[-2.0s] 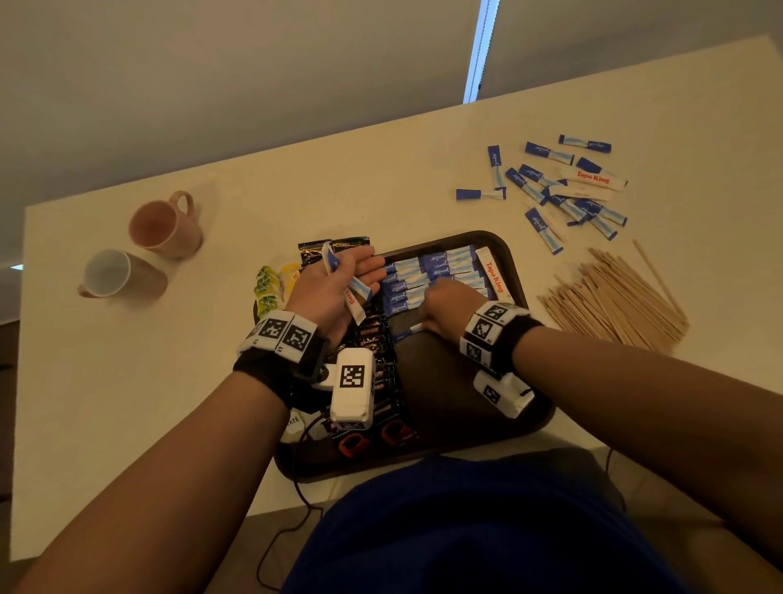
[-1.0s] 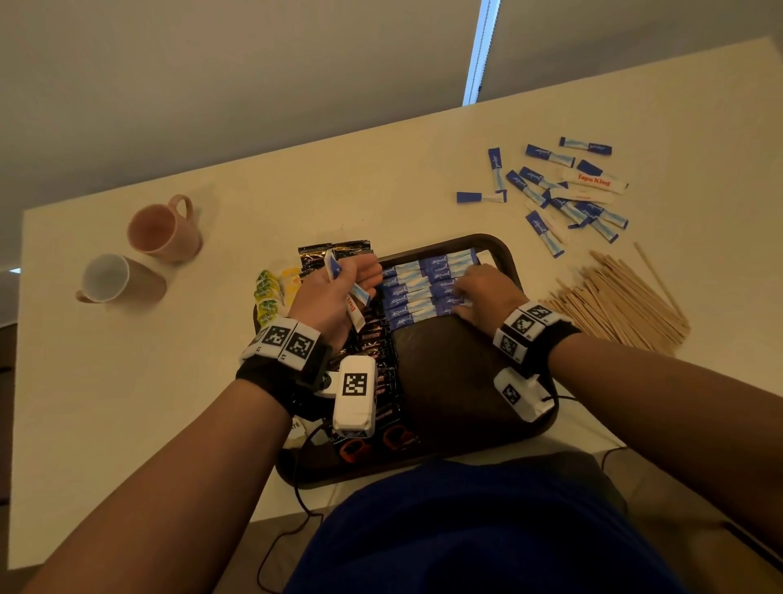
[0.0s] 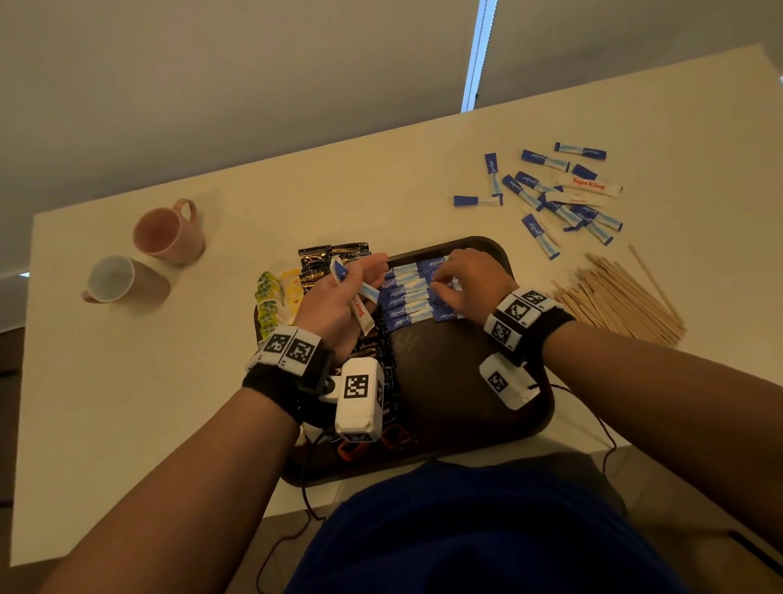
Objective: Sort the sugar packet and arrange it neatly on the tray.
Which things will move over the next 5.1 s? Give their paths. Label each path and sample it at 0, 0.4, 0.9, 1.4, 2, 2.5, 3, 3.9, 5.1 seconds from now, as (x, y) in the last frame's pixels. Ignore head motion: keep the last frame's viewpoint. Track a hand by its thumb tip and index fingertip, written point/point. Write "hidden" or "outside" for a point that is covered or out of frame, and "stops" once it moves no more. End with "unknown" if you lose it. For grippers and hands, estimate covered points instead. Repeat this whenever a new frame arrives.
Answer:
blue sugar packet: (355, 282) (369, 281) (421, 335) (404, 331) (410, 329) (416, 327) (416, 327) hidden hidden
white Tapa King sugar packet: (361, 314) (375, 312) (350, 322) (359, 314) (386, 300) (493, 278) stops
left hand: (355, 264)/(383, 260) (369, 265)/(396, 262) (349, 261)/(386, 278) (349, 257)/(384, 271) (378, 278)/(393, 284) (423, 275)/(429, 270) (421, 277)/(430, 274) (490, 249)/(500, 247) (532, 172)/(539, 187)
right hand: (430, 282)/(433, 278) (378, 290)/(375, 282) (435, 325)/(438, 324) (413, 328)/(418, 322) (398, 310)/(396, 308) (489, 284)/(499, 285) (498, 278)/(502, 273) (558, 233)/(587, 190) (510, 210)/(511, 218)

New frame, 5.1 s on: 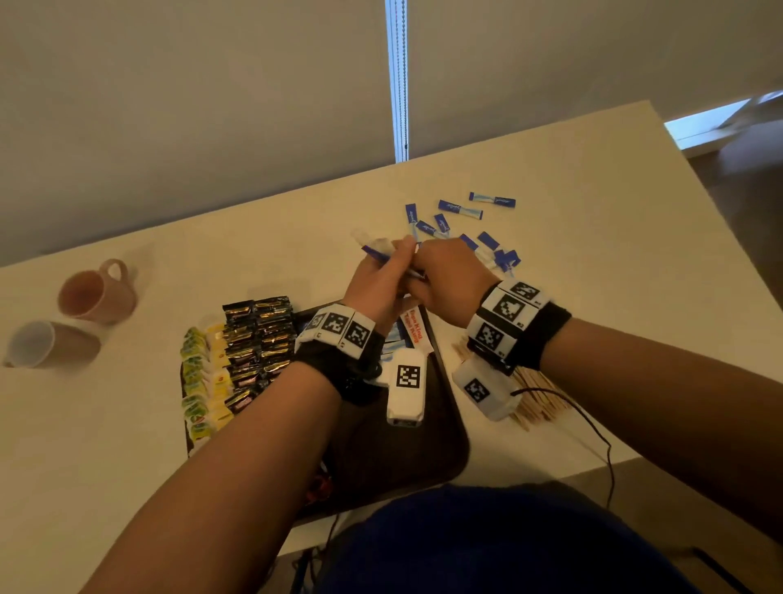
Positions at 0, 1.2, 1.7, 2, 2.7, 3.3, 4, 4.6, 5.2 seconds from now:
white Tapa King sugar packet: hidden (337, 349) (337, 354) (333, 345) (346, 336) (361, 334) (358, 326) (363, 310) (429, 301)
white Tapa King sugar packet: hidden hidden (308, 329) (307, 329) (316, 325) (330, 318) (331, 318) (331, 318) (323, 309)
blue sugar packet: (385, 260) (302, 323) (305, 336) (300, 334) (305, 331) (322, 326) (320, 321) (319, 320) (312, 316)
left hand: (412, 238)/(423, 251) (326, 314)/(338, 320) (334, 340)/(338, 326) (327, 333)/(341, 325) (339, 326)/(352, 334) (343, 321)/(363, 334) (346, 321)/(355, 329) (345, 320)/(355, 330) (331, 317)/(348, 324)
right hand: (400, 271)/(406, 276) (417, 316)/(417, 314) (409, 331)/(422, 322) (402, 326)/(424, 318) (347, 309)/(352, 316) (346, 303)/(357, 320) (350, 299)/(357, 313) (350, 308)/(350, 314) (417, 306)/(425, 306)

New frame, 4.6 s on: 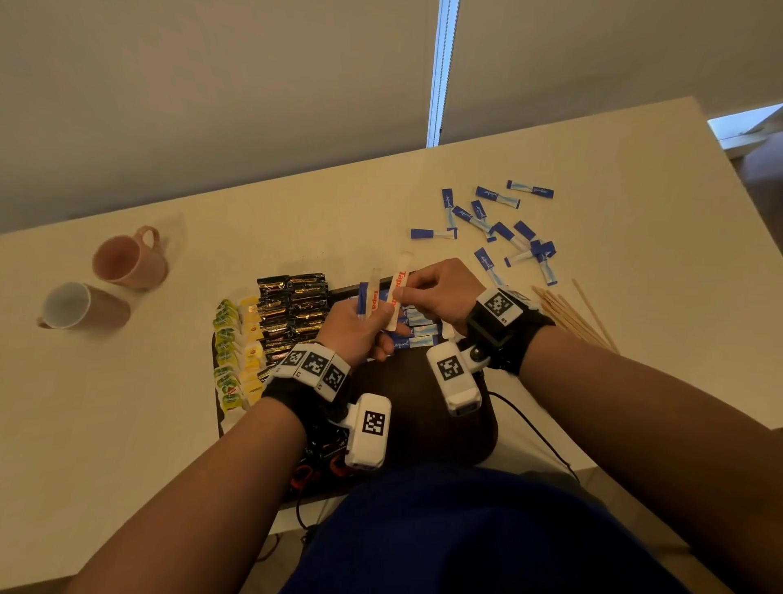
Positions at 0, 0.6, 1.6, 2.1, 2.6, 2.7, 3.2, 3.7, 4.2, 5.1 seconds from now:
white Tapa King sugar packet: (398, 291) (458, 288) (448, 305) hidden hidden hidden hidden hidden hidden hidden
white Tapa King sugar packet: (374, 296) (365, 287) (364, 294) (380, 309) (388, 296) (393, 286) (448, 283) (449, 306) (445, 308) hidden
blue sugar packet: (362, 298) (354, 293) (354, 300) (365, 305) (366, 308) (375, 308) (371, 302) (366, 300) (365, 301) (362, 324)
left hand: (389, 298)/(396, 309) (374, 295)/(388, 303) (372, 302)/(388, 313) (384, 299)/(406, 309) (384, 301)/(403, 319) (393, 306)/(405, 321) (376, 300)/(386, 309) (369, 303)/(388, 307) (371, 304)/(388, 305) (353, 326)/(355, 320)
right hand: (394, 287)/(393, 293) (453, 290)/(460, 291) (439, 315)/(438, 292) (389, 286)/(389, 288) (391, 287)/(389, 288) (395, 285)/(393, 286) (447, 275)/(448, 274) (445, 304)/(454, 302) (441, 315)/(434, 289) (384, 307)/(383, 312)

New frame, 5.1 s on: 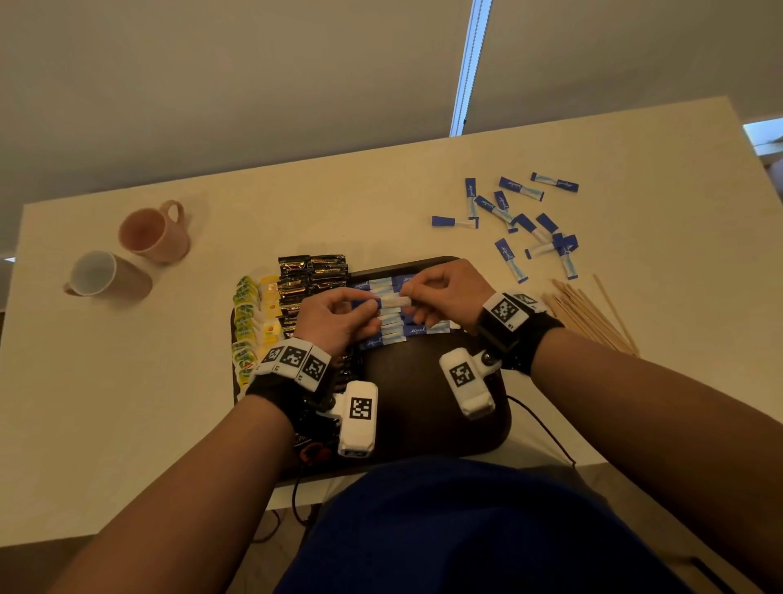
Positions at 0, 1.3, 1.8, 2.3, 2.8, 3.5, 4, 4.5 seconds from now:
blue sugar packet: (383, 303) (424, 359) (425, 362) (419, 336) (432, 333) (432, 333) (432, 333) hidden
blue sugar packet: hidden hidden hidden hidden hidden hidden (526, 245) (395, 327)
blue sugar packet: hidden hidden hidden hidden hidden (516, 240) (512, 206) (364, 280)
left hand: (373, 305)/(375, 300) (355, 305)/(356, 297) (363, 303)/(366, 299) (368, 308)/(372, 303) (397, 299)/(401, 295) (398, 297)/(404, 291) (404, 284)/(408, 280) (391, 277)/(404, 280)
right hand: (405, 288)/(403, 293) (438, 350)/(438, 348) (429, 355)/(431, 347) (427, 338)/(427, 335) (541, 248)/(560, 233) (524, 254)/(542, 239) (518, 210)/(527, 215) (386, 293)/(391, 292)

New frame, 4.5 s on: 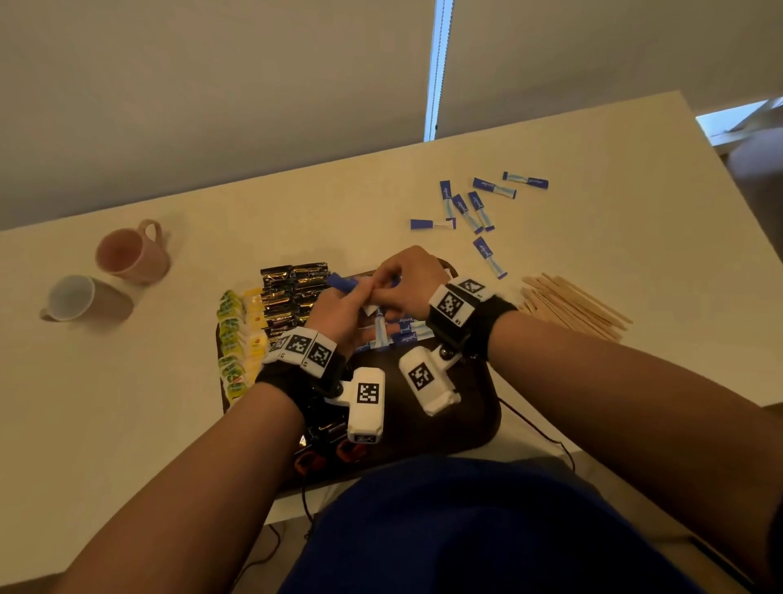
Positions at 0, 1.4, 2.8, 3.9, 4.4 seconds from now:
blue sugar packet: hidden (369, 325) (362, 357) (361, 363) (361, 354)
blue sugar packet: (380, 329) (336, 315) (314, 326) stops
blue sugar packet: (346, 285) (313, 303) (291, 314) stops
blue sugar packet: hidden (301, 313) (281, 324) stops
left hand: (373, 281)/(386, 283) (345, 315)/(335, 315) (312, 327)/(317, 318) stops
right hand: (369, 296)/(374, 296) (387, 317)/(391, 311) (371, 354)/(377, 356) (364, 362)/(355, 355) (369, 355)/(372, 353)

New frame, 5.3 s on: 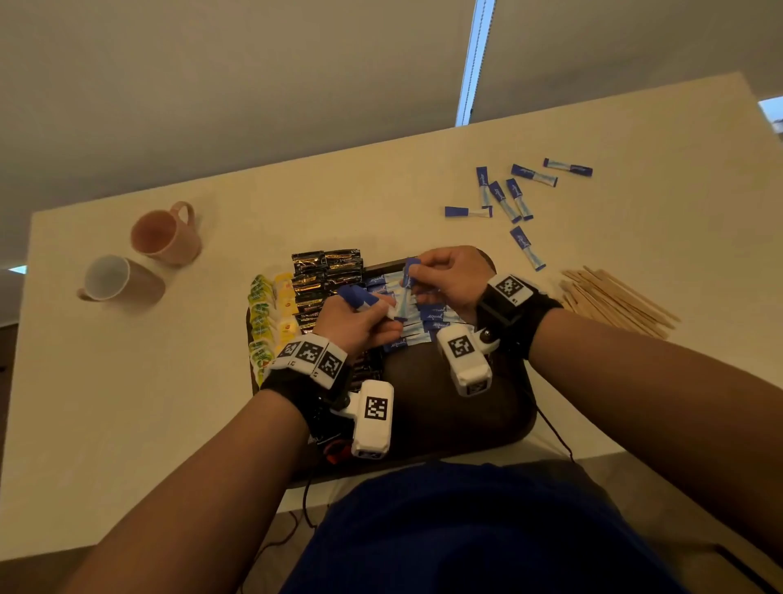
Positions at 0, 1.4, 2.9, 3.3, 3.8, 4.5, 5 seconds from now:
blue sugar packet: (406, 285) (388, 280) hidden (388, 280) hidden hidden hidden
blue sugar packet: (366, 298) (338, 300) (363, 283) (400, 301) (391, 300) hidden hidden
blue sugar packet: (352, 298) (316, 299) (311, 293) (326, 279) (348, 268) (387, 305) (419, 302)
left hand: (384, 305)/(393, 305) (350, 301)/(360, 300) (350, 282)/(357, 291) (345, 293)/(356, 285) (354, 279)/(362, 281) (390, 281)/(384, 294) (397, 297)/(397, 294)
right hand: (408, 271)/(410, 271) (403, 289)/(406, 286) (376, 292)/(370, 276) (417, 301)/(410, 287) (384, 277)/(387, 278) (391, 305)/(398, 306) (427, 309)/(424, 293)

